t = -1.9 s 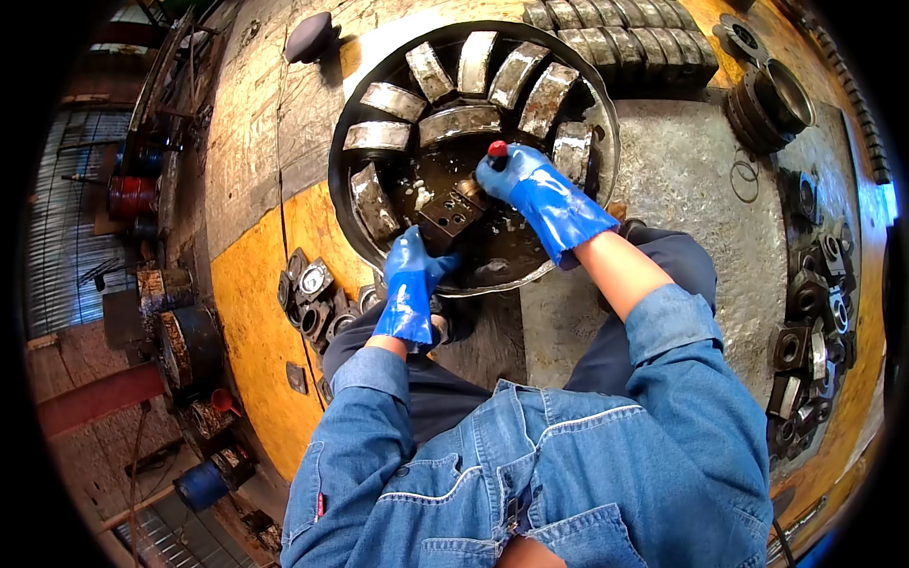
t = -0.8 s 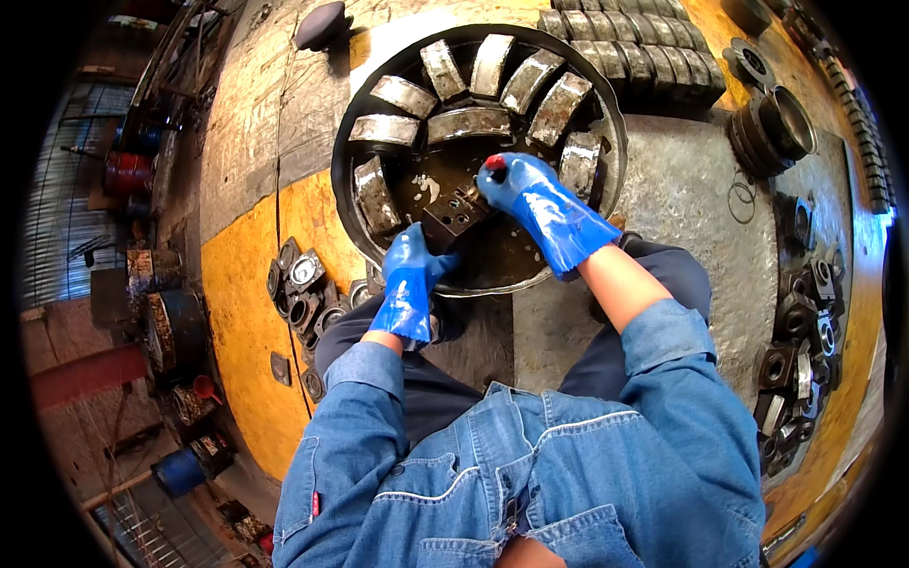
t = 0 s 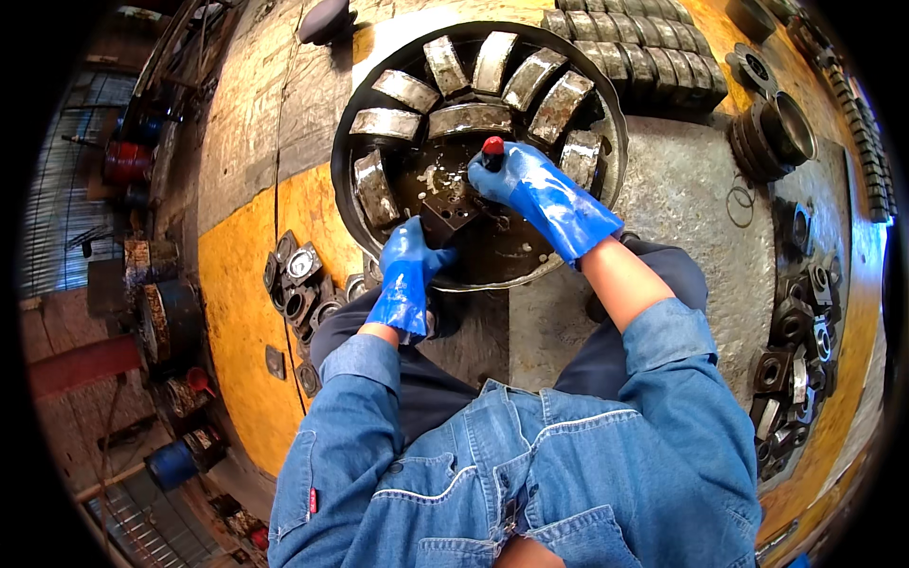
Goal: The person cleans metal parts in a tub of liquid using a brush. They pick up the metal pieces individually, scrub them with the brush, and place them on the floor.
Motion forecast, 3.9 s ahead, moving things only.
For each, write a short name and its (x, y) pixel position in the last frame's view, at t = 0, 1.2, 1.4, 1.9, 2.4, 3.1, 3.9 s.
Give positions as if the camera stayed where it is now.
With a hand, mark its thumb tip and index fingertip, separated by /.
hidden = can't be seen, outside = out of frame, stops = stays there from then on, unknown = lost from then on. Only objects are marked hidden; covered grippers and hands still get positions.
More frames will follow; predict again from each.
red-tipped scrub brush: (491, 156) (501, 155) (503, 177) (490, 151) (499, 160) (484, 148) (502, 147)
dark metal housing block with holes: (452, 213) (464, 204) (466, 199) (455, 212) (464, 202) (455, 209) (459, 200)
right hand: (474, 171)/(486, 177) (500, 164)/(506, 157) (512, 181)/(521, 173) (479, 154)/(483, 156) (506, 168)/(511, 160) (468, 163)/(480, 168) (507, 166)/(511, 163)

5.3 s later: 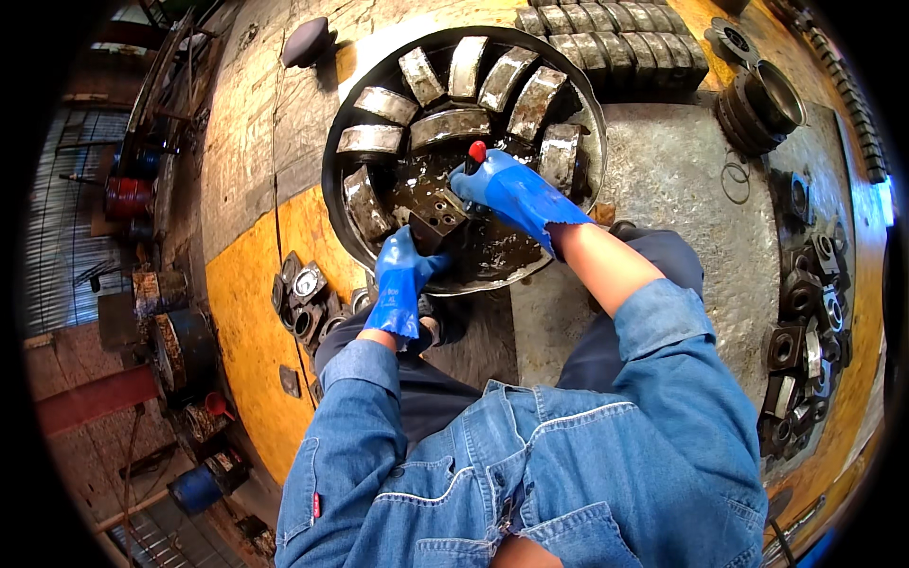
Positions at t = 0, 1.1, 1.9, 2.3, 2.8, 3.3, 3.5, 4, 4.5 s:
red-tipped scrub brush: (474, 160) (470, 173) (499, 151) (511, 142) stops
dark metal housing block with holes: (439, 222) (439, 221) (441, 211) (460, 192) (453, 209) (455, 219) (473, 238) (480, 227) (481, 253)
left hand: (447, 256)/(423, 235) (444, 257)/(420, 237) (447, 248)/(431, 231) (465, 214)/(465, 218) (444, 222)/(441, 236) (450, 206)/(464, 217) (441, 210)/(454, 197) (450, 211)/(449, 181) (464, 225)/(454, 184)
right hand: (455, 181)/(469, 187) (452, 189)/(448, 183) (502, 117)/(508, 110) (492, 195)/(495, 191) (479, 270)/(485, 254) (466, 240)/(480, 247) (461, 223)/(464, 223) (449, 219)/(472, 211) (431, 255)/(470, 238)

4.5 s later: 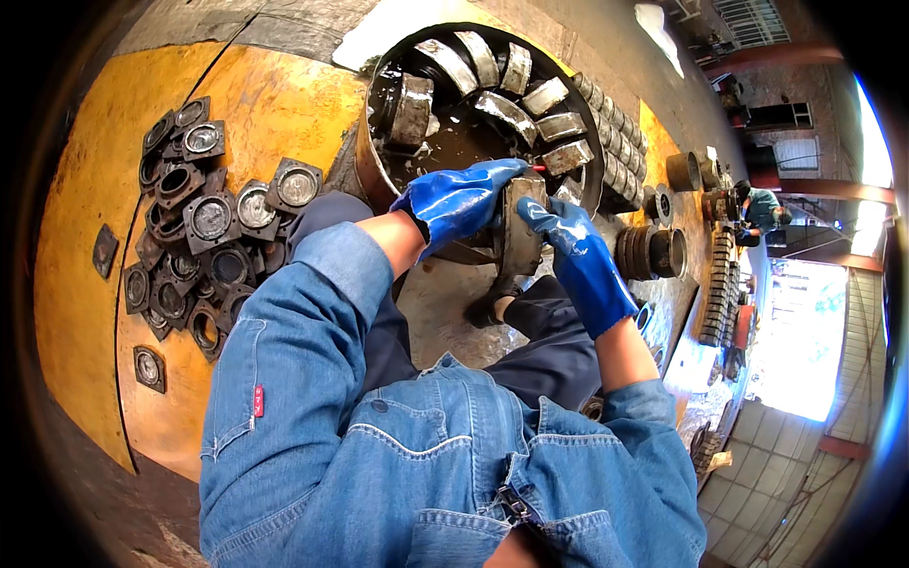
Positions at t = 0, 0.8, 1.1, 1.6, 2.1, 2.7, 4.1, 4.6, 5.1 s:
dark metal housing block with holes: (521, 224) (523, 231) (522, 229) (514, 227) (517, 229) (518, 229) (509, 217) (497, 204) (491, 197)
left hand: (503, 194)/(519, 163) (520, 175)/(535, 176) (518, 172)/(529, 177) (516, 167)/(530, 178) (515, 169)/(528, 177) (517, 170)/(529, 180) (500, 175)/(514, 180) (488, 159)/(503, 179) (483, 157)/(500, 180)
right hand: (529, 202)/(523, 209) (521, 212)/(530, 212) (522, 211)/(537, 209) (513, 211)/(532, 205) (509, 210)/(533, 201) (512, 211)/(531, 201) (501, 206)/(515, 202) (489, 208)/(505, 194) (486, 206)/(511, 200)

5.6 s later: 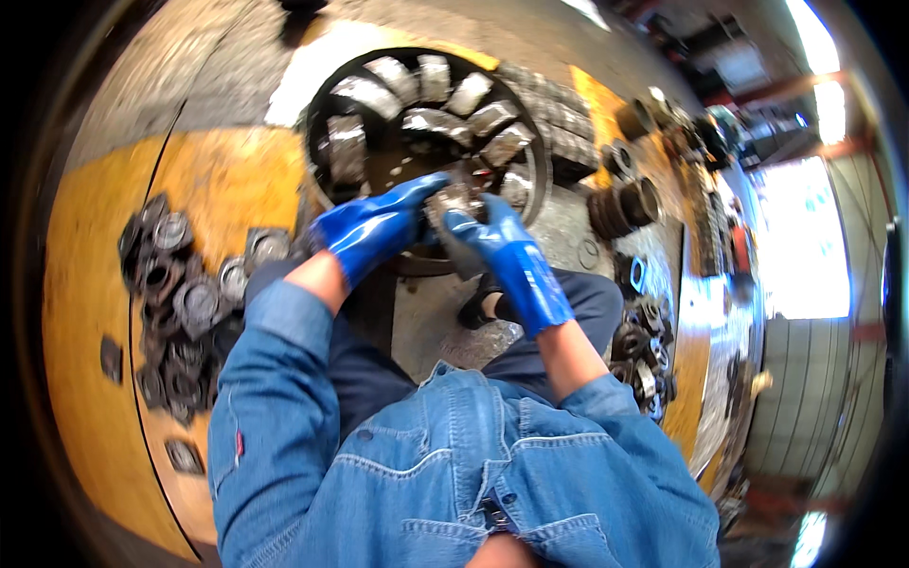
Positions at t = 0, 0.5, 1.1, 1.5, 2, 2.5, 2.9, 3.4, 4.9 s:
dark metal housing block with holes: (454, 224) (473, 225) (474, 228) (473, 227) (471, 228) (472, 228) (473, 218) (455, 204) (638, 378)
left hand: (442, 176)/(460, 186) (454, 175)/(473, 183) (454, 172)/(476, 176) (455, 174)/(476, 176) (453, 174)/(477, 179) (448, 189)/(466, 177) (453, 193)/(464, 183) (410, 184)/(426, 190) (447, 77)/(431, 104)
right hand: (450, 215)/(466, 199) (459, 214)/(475, 199) (458, 215)/(483, 196) (457, 213)/(487, 195) (458, 213)/(489, 195) (456, 215)/(488, 195) (464, 220)/(484, 199) (453, 245)/(461, 210) (633, 379)/(629, 388)

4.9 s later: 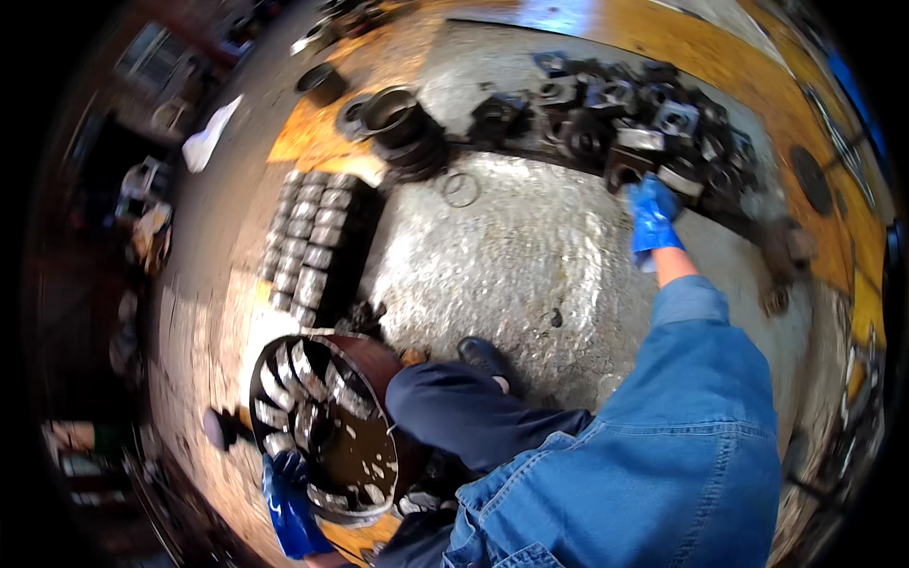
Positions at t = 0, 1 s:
left hand: (260, 457)/(283, 452) (310, 517)/(315, 505)
right hand: (628, 183)/(640, 188) (344, 413)/(336, 392)

